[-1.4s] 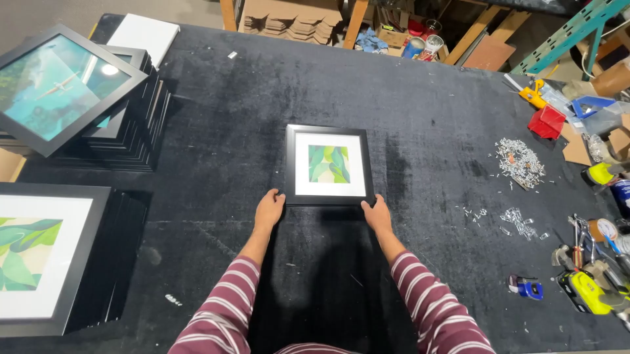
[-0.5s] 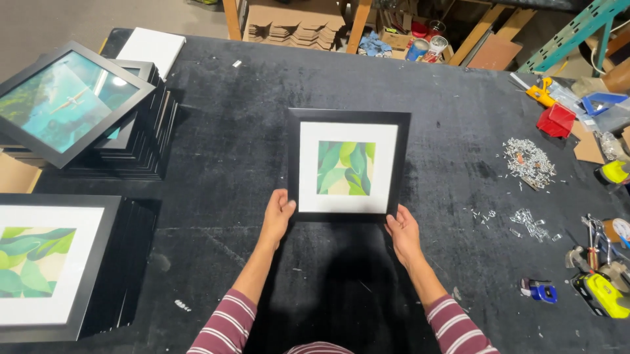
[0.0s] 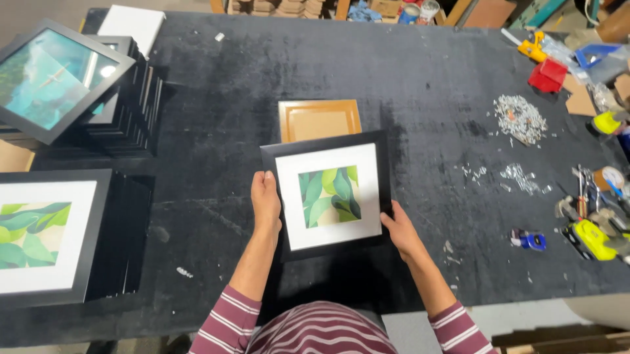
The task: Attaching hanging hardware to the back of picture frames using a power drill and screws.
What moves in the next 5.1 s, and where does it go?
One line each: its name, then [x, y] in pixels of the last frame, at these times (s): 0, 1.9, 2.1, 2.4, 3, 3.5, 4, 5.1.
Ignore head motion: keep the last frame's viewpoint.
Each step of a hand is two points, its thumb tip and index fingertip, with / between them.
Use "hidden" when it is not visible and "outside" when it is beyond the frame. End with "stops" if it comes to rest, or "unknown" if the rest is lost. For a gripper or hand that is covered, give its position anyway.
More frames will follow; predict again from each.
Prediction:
black square picture frame with leaf print: [329, 196] [360, 240] [377, 239] [402, 228] stops
blue tape measure: [533, 241] [533, 241] [533, 241] [533, 241] [533, 241] [526, 237] [430, 282] [363, 289]
left hand: [267, 176]/[274, 177] [381, 274]/[378, 269] [404, 275]/[403, 277] [442, 265]/[442, 274] [453, 263]/[450, 260] [447, 262]/[447, 257] [458, 281]/[438, 260] [386, 284]/[385, 285]

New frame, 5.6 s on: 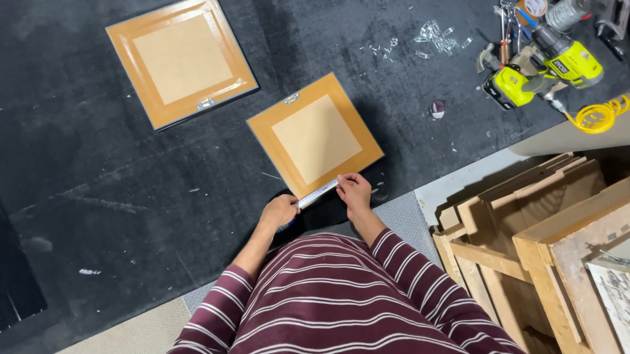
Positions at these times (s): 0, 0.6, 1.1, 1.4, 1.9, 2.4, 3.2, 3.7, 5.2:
blue tape measure: [282, 223] [287, 216] [288, 218] [290, 219] [301, 230] [336, 219] [493, 137] [588, 89] [412, 96]
left hand: [297, 206]/[300, 211] [297, 210]/[301, 208] [297, 211]/[301, 209] [301, 215]/[304, 214] [315, 226]/[319, 232] [350, 214]/[353, 221] [531, 105]/[525, 118] [627, 75]/[605, 93] [388, 168]/[386, 168]
right hand: [338, 176]/[342, 177] [341, 178]/[344, 175] [343, 180]/[345, 179] [347, 186]/[348, 186] [379, 233]/[375, 233] [415, 216]/[411, 215] [445, 45]/[444, 37] [436, 29]/[433, 17] [372, 160]/[362, 155]

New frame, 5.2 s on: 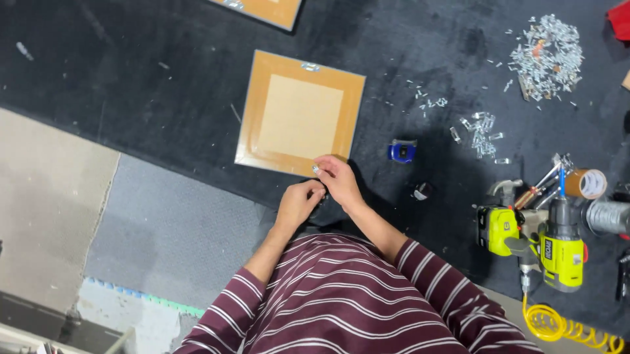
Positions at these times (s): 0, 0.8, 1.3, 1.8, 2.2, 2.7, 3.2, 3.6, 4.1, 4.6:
small metal hanger bracket: [317, 170] [291, 173] [292, 177] [294, 180] [297, 170] [291, 171] [291, 171] [290, 170] stops
left hand: [323, 191]/[322, 189] [285, 175]/[284, 171] [285, 177]/[284, 175] [286, 179]/[291, 172] [285, 174]/[288, 165] [285, 172]/[287, 159] [285, 175]/[287, 165] [286, 175]/[287, 166] [307, 209]/[321, 192] unknown
right hand: [317, 172]/[315, 161] [293, 178]/[296, 170] [298, 169]/[299, 162] [292, 186]/[295, 173] [292, 179]/[292, 157] [296, 177]/[293, 156] [294, 176]/[292, 157] [294, 176]/[292, 157] [346, 184]/[353, 167] [434, 208]/[447, 200]

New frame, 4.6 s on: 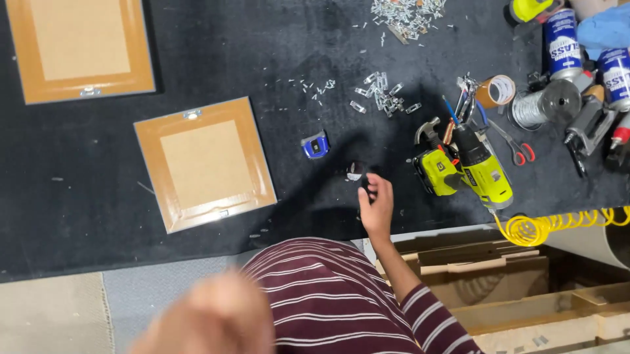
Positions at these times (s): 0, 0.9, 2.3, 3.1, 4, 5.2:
lime green cordless drill with blue bit: [482, 173] [475, 167] [264, 265] [203, 240] [167, 241] [155, 240]
small silver screw: hidden hidden [186, 195] [198, 207] [165, 228] hidden
right hand: [362, 191]/[370, 178] [451, 161]/[462, 159] [268, 267]/[276, 255] [227, 257]/[247, 239] [202, 257]/[224, 238] [194, 255]/[213, 241]

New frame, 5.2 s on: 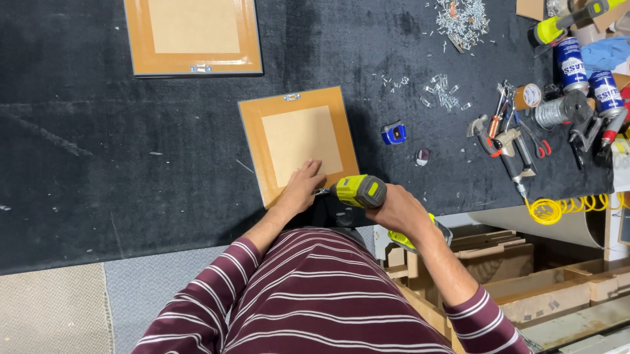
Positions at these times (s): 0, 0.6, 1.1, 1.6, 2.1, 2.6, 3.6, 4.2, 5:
lime green cordless drill with blue bit: [358, 192] [351, 199] [352, 198] [353, 199] [352, 199] [350, 201] [369, 205] [452, 187] [468, 168]
left hand: [310, 191]/[327, 183] [314, 192]/[323, 165] [314, 192]/[322, 164] [315, 192]/[321, 164] [314, 192]/[321, 164] [315, 193]/[319, 170] [320, 197]/[316, 188] [318, 192]/[318, 191] [396, 95]/[400, 91]
right hand: [364, 212]/[368, 203] [362, 217]/[358, 208] [362, 215]/[359, 208] [359, 215]/[361, 207] [356, 216]/[362, 209] [357, 215]/[357, 205] [375, 221]/[373, 209] [442, 203]/[448, 189] [452, 166]/[463, 158]

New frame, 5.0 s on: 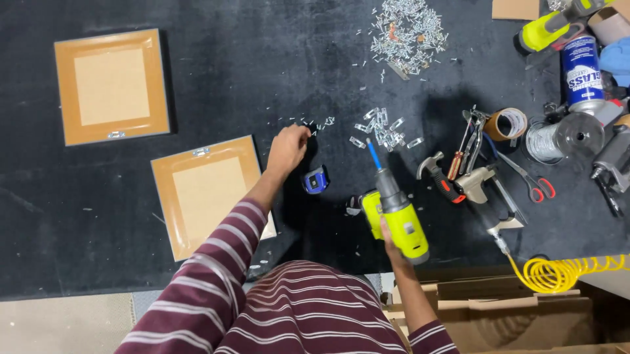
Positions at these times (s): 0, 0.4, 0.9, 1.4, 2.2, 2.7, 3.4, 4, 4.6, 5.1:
lime green cordless drill with blue bit: [401, 222] [394, 232] [399, 220] [369, 243] [213, 312] [193, 301] [175, 281] [154, 282] [155, 281] [165, 281]
small silver screw: hidden hidden [323, 133] [262, 181] [139, 242] [157, 233] [191, 254] [132, 264] [133, 264] hidden
left hand: [303, 143]/[308, 138] [316, 125]/[318, 124] [327, 132]/[331, 133] [258, 181]/[263, 173] [138, 243]/[143, 242] [158, 234]/[161, 230] [212, 242]/[223, 248] [213, 241]/[226, 247] [212, 240]/[221, 248] [206, 239]/[215, 241]
right hand: [382, 219]/[393, 211] [385, 213]/[393, 206] [392, 226]/[399, 221] [347, 248]/[354, 245] [203, 328]/[208, 315] [185, 320]/[189, 281] [165, 306]/[188, 283] [144, 307]/[165, 286] [143, 307]/[166, 281] [157, 304]/[176, 292]

